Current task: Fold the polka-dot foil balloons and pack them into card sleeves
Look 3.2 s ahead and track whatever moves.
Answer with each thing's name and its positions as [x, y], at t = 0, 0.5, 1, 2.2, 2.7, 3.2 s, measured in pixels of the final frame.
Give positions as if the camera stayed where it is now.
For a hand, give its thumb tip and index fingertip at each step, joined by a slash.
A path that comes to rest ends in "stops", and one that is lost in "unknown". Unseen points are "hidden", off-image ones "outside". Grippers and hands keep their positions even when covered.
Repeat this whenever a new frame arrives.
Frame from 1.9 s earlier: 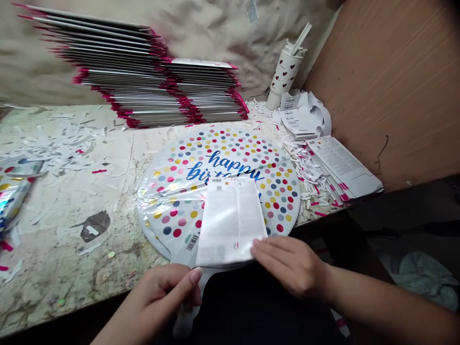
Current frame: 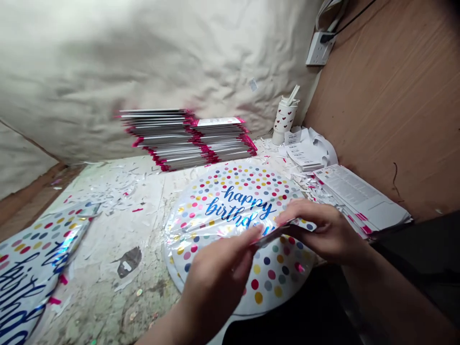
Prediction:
white card sleeve with pink edge: [282, 230] [147, 91] [163, 111] stops
polka-dot happy birthday foil balloon: [241, 227] [241, 227] [238, 228] [238, 230] [236, 219] [231, 198]
left hand: [248, 253]/[243, 224] [148, 103]/[153, 93] [239, 257]/[244, 247] unknown
right hand: [288, 229]/[279, 212] [280, 195]/[279, 182] [276, 290]/[256, 275] [272, 286]/[252, 273] [299, 208]/[294, 208] [278, 176]/[282, 176]

